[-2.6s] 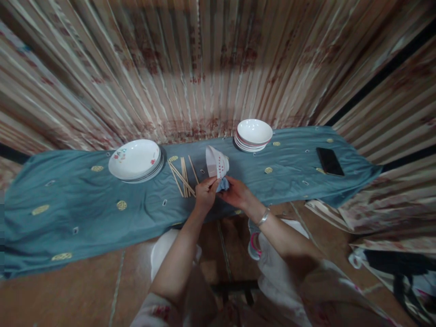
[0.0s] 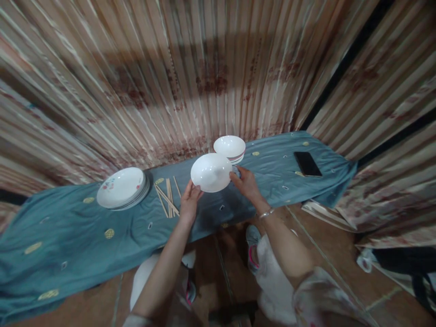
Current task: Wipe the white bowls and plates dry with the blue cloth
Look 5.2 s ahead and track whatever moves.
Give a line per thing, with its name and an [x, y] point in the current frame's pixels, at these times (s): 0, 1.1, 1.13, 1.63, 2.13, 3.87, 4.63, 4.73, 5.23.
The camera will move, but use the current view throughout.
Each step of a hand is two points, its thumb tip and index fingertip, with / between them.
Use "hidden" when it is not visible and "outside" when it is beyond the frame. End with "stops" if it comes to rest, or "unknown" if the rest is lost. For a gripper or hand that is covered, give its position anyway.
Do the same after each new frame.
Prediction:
white bowl with red markings: [211, 173] [228, 144] stops
small blue cloth: [235, 172] [243, 157] [243, 157] [246, 160] [200, 192] hidden [201, 191] [208, 192] [210, 198]
white floral plate: [121, 187] [121, 187] [121, 187] [121, 187] [121, 187] [116, 190] [176, 180] [184, 183] [188, 188]
left hand: [200, 185]/[196, 177] [215, 148]/[218, 146] [215, 148]/[218, 146] [215, 154]/[210, 146] [178, 193]/[170, 181] unknown
right hand: [230, 172]/[230, 175] [242, 151]/[239, 152] [242, 151]/[239, 152] [245, 154]/[242, 155] [196, 192]/[194, 191] [134, 186]/[137, 180] [197, 184]/[196, 177] [205, 186]/[205, 179] [206, 192]/[207, 185]

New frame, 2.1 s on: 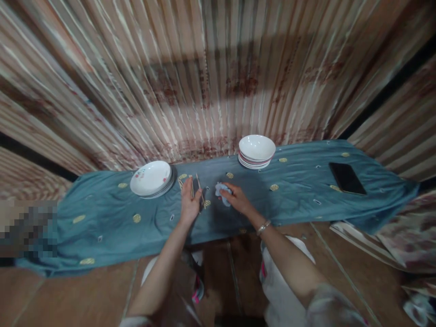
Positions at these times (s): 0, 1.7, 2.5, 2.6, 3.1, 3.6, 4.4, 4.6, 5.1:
small blue cloth: [223, 192] hidden [223, 191] [229, 192] [231, 198] [238, 200] [225, 192] [231, 199] [223, 199]
white floral plate: [151, 177] [148, 179] [201, 177] [208, 180] [211, 186] [217, 188] [220, 194] [222, 193] [224, 192]
right hand: [219, 190]/[217, 190] [162, 177]/[164, 171] [220, 183]/[220, 176] [227, 185]/[228, 179] [228, 192]/[229, 185] [235, 195]/[236, 187] [227, 197]/[226, 183] [233, 194]/[229, 187] [229, 206]/[222, 205]

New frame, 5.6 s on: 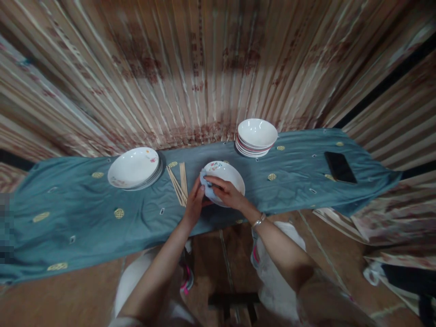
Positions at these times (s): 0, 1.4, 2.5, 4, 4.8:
small blue cloth: [207, 184] [231, 176] [212, 186] [218, 195] [209, 178]
right hand: [212, 189]/[201, 179] [234, 186]/[228, 180] [217, 200]/[206, 188] [225, 206]/[216, 201] [212, 185]/[204, 170]

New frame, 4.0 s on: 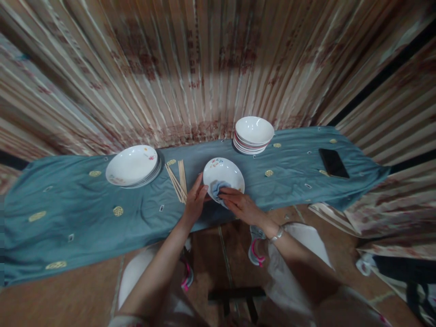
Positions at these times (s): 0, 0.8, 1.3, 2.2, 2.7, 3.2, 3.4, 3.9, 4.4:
small blue cloth: [217, 191] [208, 175] [220, 164] [233, 194] [217, 192] [213, 174] [213, 179] [223, 193] [229, 195]
right hand: [224, 201]/[215, 197] [211, 181]/[203, 166] [220, 170]/[215, 156] [234, 196]/[232, 197] [215, 193]/[210, 186] [211, 173]/[208, 166] [212, 178]/[206, 172] [226, 200]/[216, 196] [234, 200]/[224, 196]

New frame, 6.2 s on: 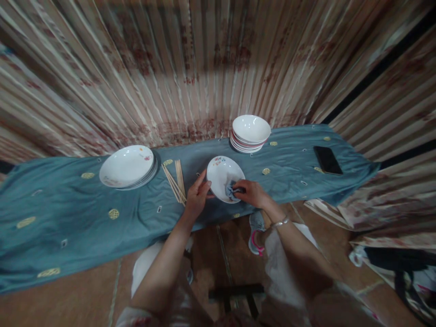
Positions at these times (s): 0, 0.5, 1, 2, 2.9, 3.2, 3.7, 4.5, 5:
small blue cloth: [232, 189] [218, 191] [215, 181] [225, 163] [237, 185] [233, 192] [219, 188] [227, 175] [228, 188]
right hand: [235, 195]/[230, 190] [222, 196]/[217, 192] [214, 185]/[207, 177] [224, 174]/[221, 162] [240, 191]/[235, 188] [238, 198]/[231, 195] [225, 195]/[215, 187] [230, 182]/[224, 173] [231, 195]/[225, 187]

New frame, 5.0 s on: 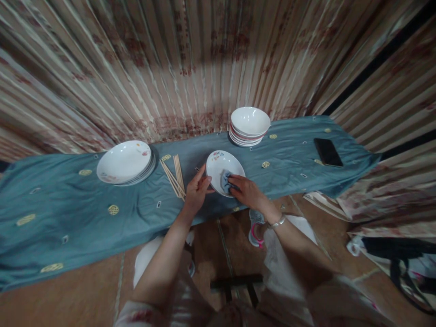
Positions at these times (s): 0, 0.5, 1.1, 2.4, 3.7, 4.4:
small blue cloth: [227, 182] [216, 180] [216, 164] [228, 187] [218, 188] [220, 190]
right hand: [231, 189]/[224, 181] [221, 187]/[213, 179] [219, 171]/[214, 162] [231, 191]/[228, 190] [220, 194]/[215, 192] [222, 197]/[215, 192]

